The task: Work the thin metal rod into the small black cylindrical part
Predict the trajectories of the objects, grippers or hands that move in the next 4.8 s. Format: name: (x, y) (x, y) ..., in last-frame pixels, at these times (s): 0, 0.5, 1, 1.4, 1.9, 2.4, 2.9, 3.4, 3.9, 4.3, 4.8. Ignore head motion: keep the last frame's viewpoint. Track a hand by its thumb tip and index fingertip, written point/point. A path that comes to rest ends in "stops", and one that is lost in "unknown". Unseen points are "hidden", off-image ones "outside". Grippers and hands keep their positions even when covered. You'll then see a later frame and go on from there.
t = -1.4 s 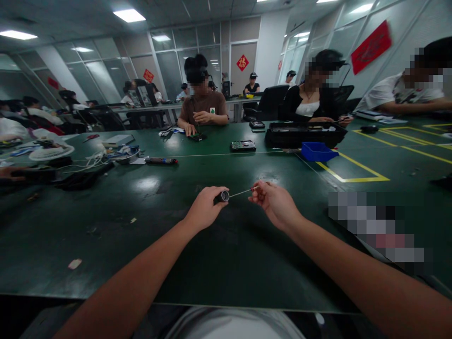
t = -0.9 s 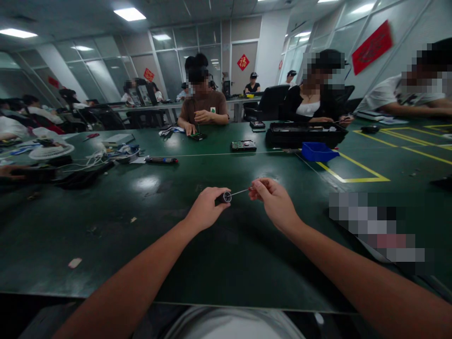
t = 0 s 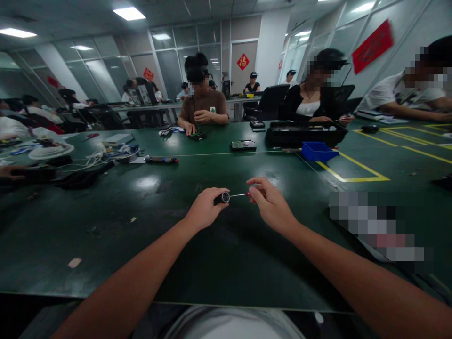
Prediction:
small black cylindrical part with silver rim: (222, 198) (222, 199) (222, 196) (223, 196) (222, 196) (223, 198) (221, 197) (215, 191) (229, 212) (228, 210) (209, 195)
left hand: (226, 204)/(231, 192) (226, 204)/(230, 193) (226, 200)/(231, 189) (226, 201)/(231, 189) (225, 202)/(230, 189) (225, 203)/(230, 191) (223, 202)/(228, 191) (224, 194)/(222, 186) (234, 217)/(236, 209) (232, 214)/(233, 211) (217, 190)/(221, 187)
right hand: (250, 187)/(245, 185) (252, 185)/(244, 188) (256, 176)/(253, 185) (253, 181)/(250, 186) (248, 188)/(245, 189) (251, 186)/(249, 189) stops

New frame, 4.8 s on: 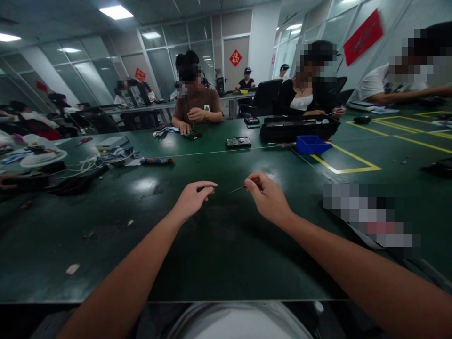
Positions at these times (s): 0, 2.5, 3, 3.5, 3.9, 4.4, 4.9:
small black cylindrical part with silver rim: (205, 194) hidden hidden hidden (80, 212) (191, 186) (217, 195)

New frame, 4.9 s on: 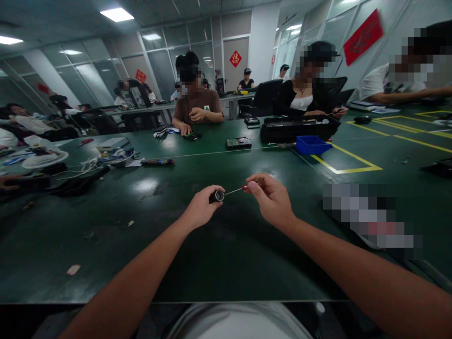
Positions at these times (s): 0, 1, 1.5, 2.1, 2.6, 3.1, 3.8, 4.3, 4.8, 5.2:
right hand: (249, 182)/(246, 182) (246, 182)/(247, 188) (247, 180)/(247, 187) (242, 185)/(249, 193) (244, 183)/(241, 192) (246, 184)/(241, 186) (251, 174)/(250, 180) (243, 183)/(241, 184) (243, 183)/(245, 190) (240, 188)/(247, 194)

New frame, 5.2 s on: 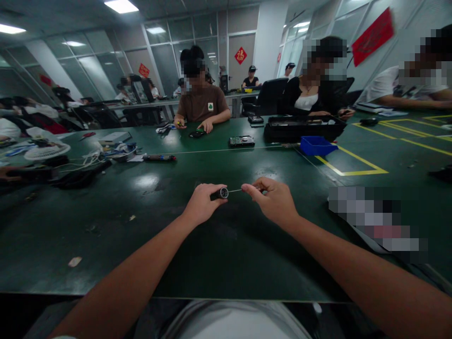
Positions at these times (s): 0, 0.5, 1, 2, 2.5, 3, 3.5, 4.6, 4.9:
right hand: (243, 186)/(250, 193) (250, 180)/(245, 187) (250, 183)/(245, 182) (254, 175)/(251, 179) (249, 177)/(248, 182) (246, 180)/(249, 186) (246, 180)/(254, 192) (250, 179)/(249, 178) (256, 172)/(253, 179)

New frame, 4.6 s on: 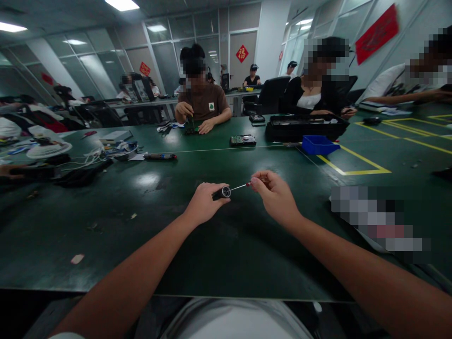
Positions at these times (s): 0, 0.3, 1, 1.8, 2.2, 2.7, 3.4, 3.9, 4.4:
small black cylindrical part with silver rim: (222, 193) (223, 192) (221, 191) (221, 191) (221, 192) (219, 188) (230, 212) (228, 212) (197, 186)
left hand: (228, 199)/(230, 187) (227, 198)/(231, 185) (225, 196)/(228, 184) (226, 197)/(228, 184) (225, 197)/(229, 184) (224, 194)/(225, 180) (238, 217)/(240, 213) (238, 222)/(240, 215) (205, 172)/(209, 174)

